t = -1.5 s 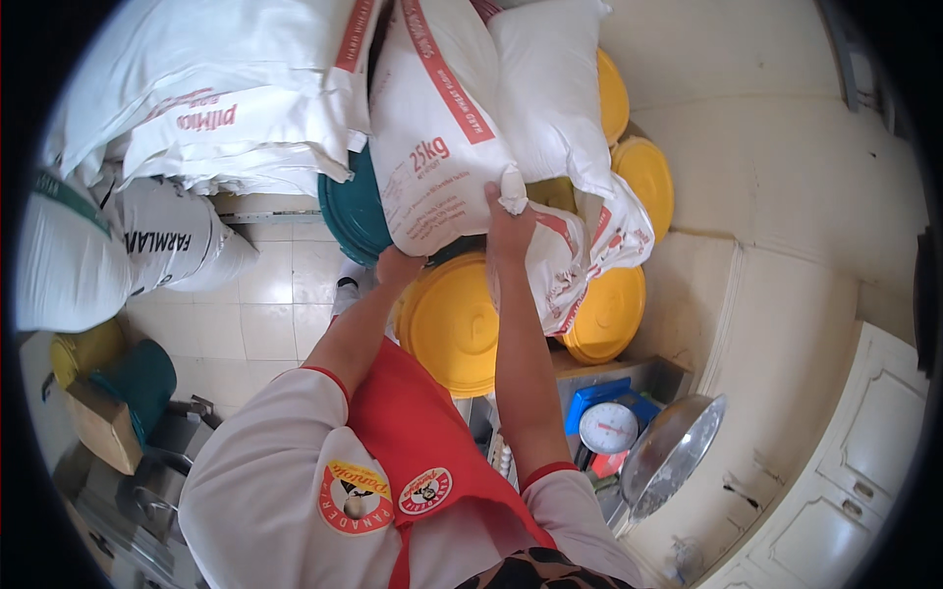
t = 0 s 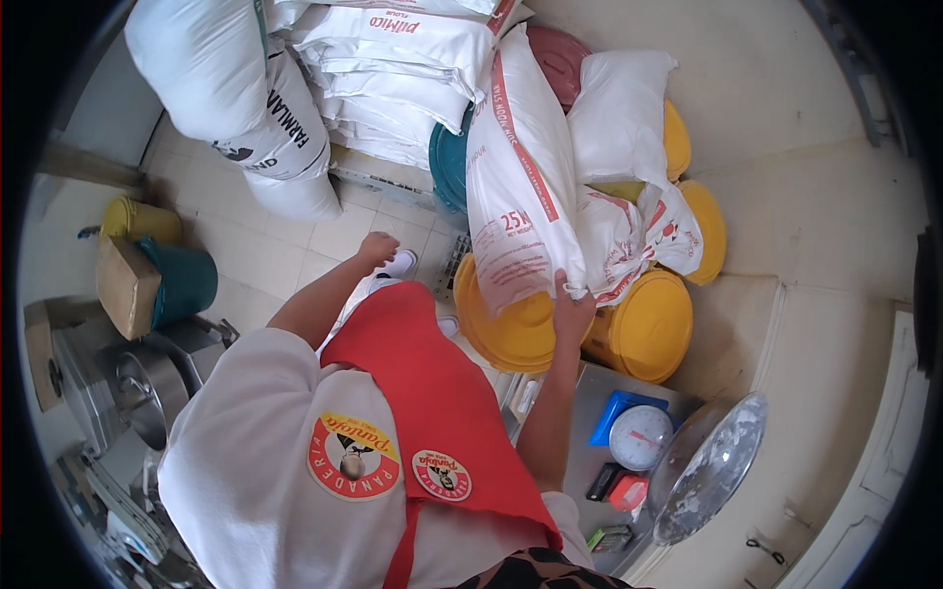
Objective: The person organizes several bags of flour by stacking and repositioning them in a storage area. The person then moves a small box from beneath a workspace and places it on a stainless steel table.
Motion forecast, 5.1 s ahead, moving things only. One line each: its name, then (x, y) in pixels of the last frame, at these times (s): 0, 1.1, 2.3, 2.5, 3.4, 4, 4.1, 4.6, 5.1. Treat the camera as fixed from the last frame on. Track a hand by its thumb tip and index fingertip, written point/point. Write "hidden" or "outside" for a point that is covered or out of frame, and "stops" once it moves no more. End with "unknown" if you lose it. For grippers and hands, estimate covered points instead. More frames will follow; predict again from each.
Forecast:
white flour sack with red stripe: (520, 184) (508, 177) (501, 189) (499, 190) (502, 198) (509, 196) (513, 175) (512, 191) (504, 224)
left hand: (391, 253)/(394, 253) (533, 282)/(566, 251) (480, 322)/(483, 316) (467, 318)/(476, 314) (435, 158)/(431, 152) (543, 74)/(531, 51) (529, 68)/(509, 57) (530, 60)/(522, 70) (538, 69)/(533, 85)
right hand: (557, 271)/(564, 273) (552, 274)/(558, 271) (484, 328)/(494, 324) (474, 328)/(480, 324) (524, 330)/(530, 330) (525, 338)/(519, 340) (527, 340)/(520, 340) (506, 323)/(518, 325) (401, 290)/(447, 267)

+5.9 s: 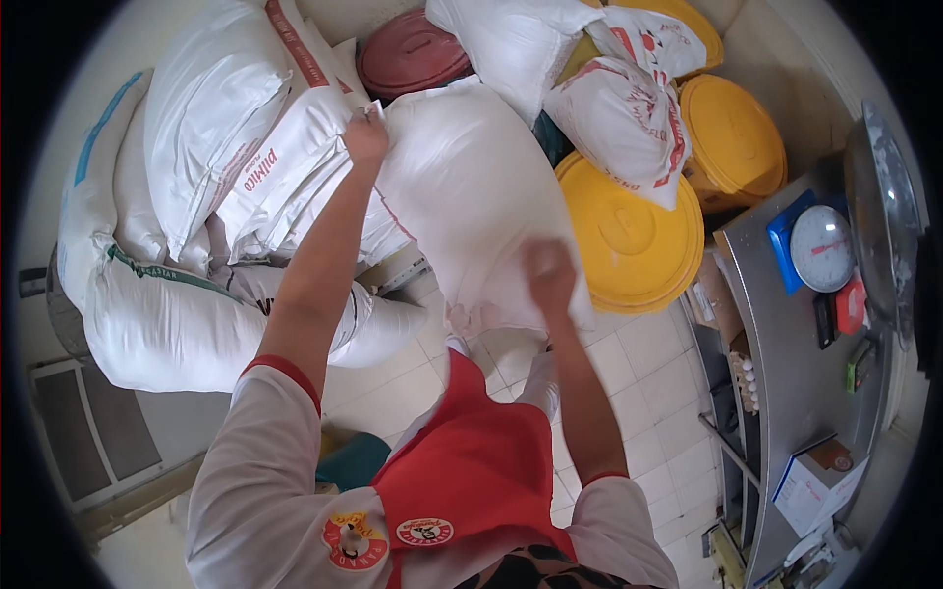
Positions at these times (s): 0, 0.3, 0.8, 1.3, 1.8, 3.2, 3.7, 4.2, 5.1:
white flour sack with red stripe: (474, 203) (472, 208) (483, 213) (509, 210) (525, 230) (418, 270) stops
white flour sack with red stripe: (516, 44) (516, 44) (516, 44) (516, 44) (516, 44) (516, 44) (516, 44) (516, 44) (511, 18)
left hand: (375, 104)/(372, 113) (384, 103)/(379, 112) (393, 134)/(395, 143) (399, 148)/(399, 152) (398, 208)/(412, 218) (340, 294)/(342, 296) (330, 245)/(331, 246) (187, 81)/(177, 80) (200, 79)/(185, 64)
right hand: (525, 251)/(534, 242) (547, 220)/(564, 213) (524, 131)/(566, 121) (535, 128)/(540, 124) (551, 165)/(564, 160) (414, 229)/(424, 217) (500, 268)/(506, 266) (541, 241)/(546, 243) (555, 1)/(592, 0)

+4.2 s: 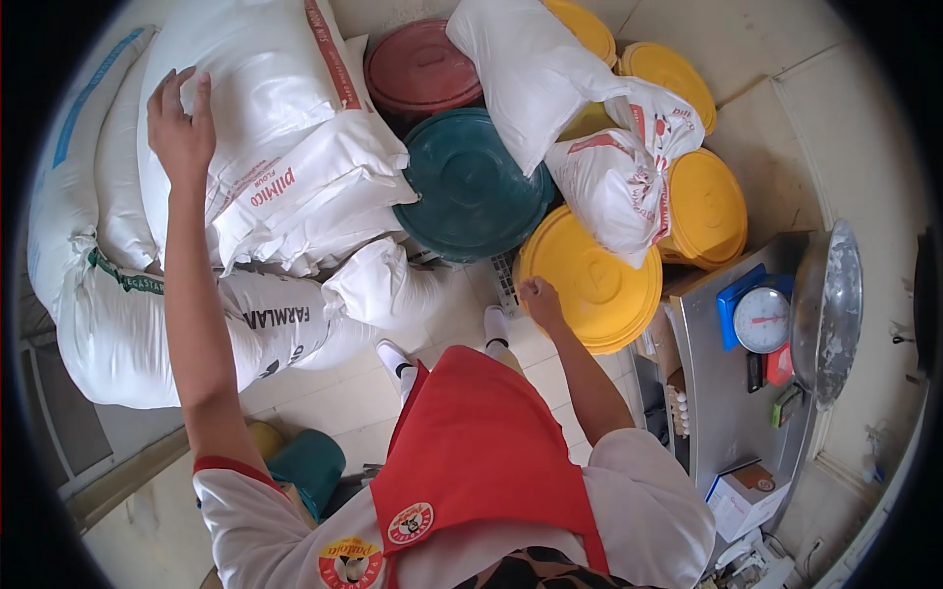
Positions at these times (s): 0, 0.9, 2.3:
white flour sack with red stripe: (528, 74) (525, 59) (472, 65)
left hand: (204, 81)/(190, 73) (213, 76)/(197, 51) (219, 72)/(190, 56)
right hand: (520, 285)/(523, 286) (575, 56)/(607, 60) (481, 130)/(492, 132)

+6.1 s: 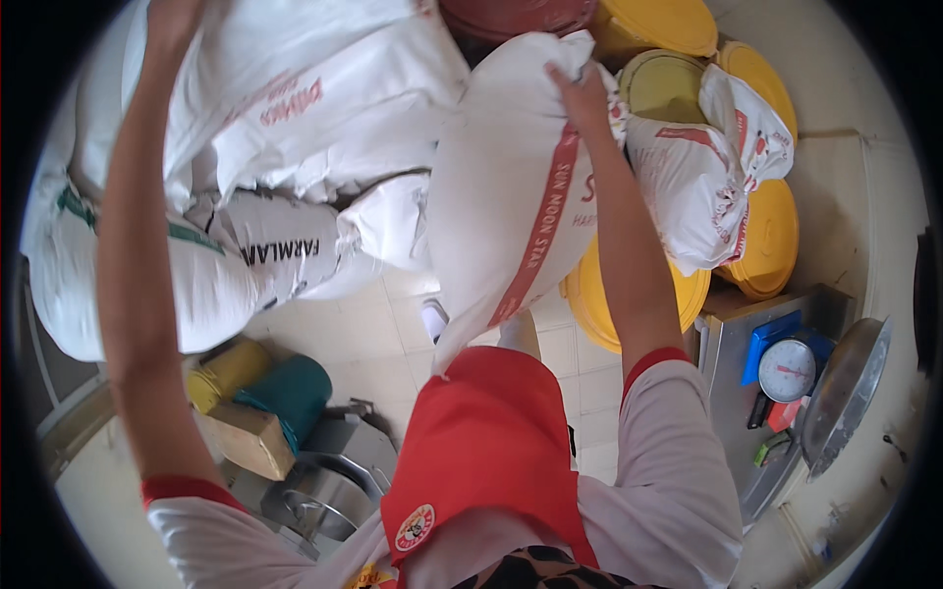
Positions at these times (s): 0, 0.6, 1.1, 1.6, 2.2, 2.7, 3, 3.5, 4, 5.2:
white flour sack with red stripe: (516, 184) (531, 186) (541, 183) (520, 188) (465, 241) (366, 186) (371, 211) (365, 202) (360, 212) (346, 170)
left hand: outside (598, 54)/(569, 44) (511, 64)/(535, 86) (523, 94)/(548, 104) (303, 219)/(349, 250) (203, 161)/(250, 178) (252, 175)/(273, 199) (359, 251)/(317, 237) (340, 215)/(310, 211) (400, 294)/(403, 289)
right hand: (555, 62)/(576, 64) (575, 205)/(613, 203) (632, 128)/(619, 128) (568, 62)/(573, 64) (543, 165)/(553, 152) (382, 100)/(394, 98) (357, 136)/(371, 127) (367, 185)/(411, 132) (336, 202)/(382, 159) (574, 435)/(584, 428)

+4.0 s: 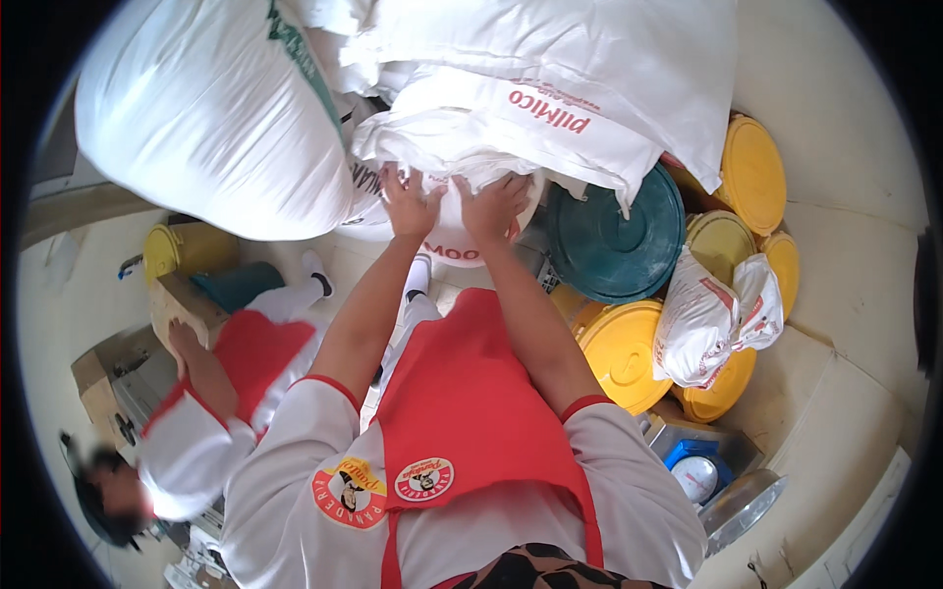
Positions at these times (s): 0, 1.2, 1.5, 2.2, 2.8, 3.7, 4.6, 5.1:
white flour sack with red stripe: (449, 191) (460, 147) (460, 147) (460, 147) (460, 147) hidden hidden hidden
left hand: (445, 189)/(418, 167) (435, 277)/(437, 274) (608, 338)/(608, 325) (689, 315)/(696, 292) (696, 355)/(713, 340) (714, 326)/(720, 320) (709, 327)/(721, 317) (711, 324)/(718, 313)
right hand: (456, 180)/(516, 170) (512, 458)/(520, 455) (460, 469)/(456, 465) (386, 473)/(384, 466) (430, 488)/(424, 485) (413, 477)/(410, 472) stops

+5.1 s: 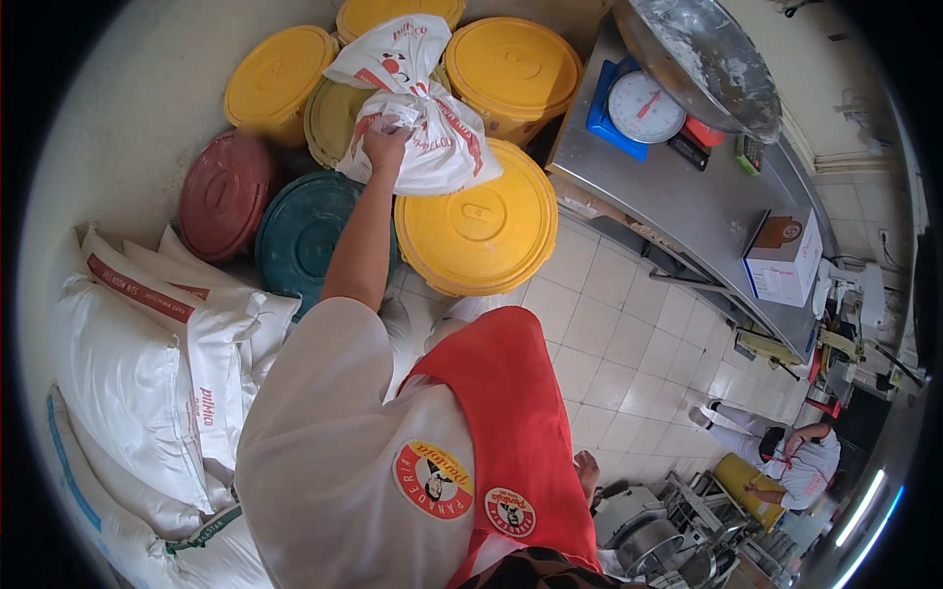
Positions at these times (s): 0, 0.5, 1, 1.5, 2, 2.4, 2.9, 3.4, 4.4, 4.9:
left hand: (409, 128)/(396, 120) (411, 129)/(400, 119) (410, 128)/(402, 125) (408, 125)/(398, 124) (407, 125)/(398, 124) (408, 126)/(398, 125) (407, 126)/(397, 123) (407, 126)/(398, 125) (444, 90)/(411, 83) (391, 71)/(392, 66)
right hand: (582, 453)/(583, 450) (580, 451)/(582, 448) (580, 451)/(582, 448) (578, 449)/(581, 446) (579, 449)/(581, 446) (578, 449)/(581, 446) (580, 447)/(582, 445) (584, 444)/(585, 441) (561, 454)/(565, 454) (558, 457)/(561, 461)

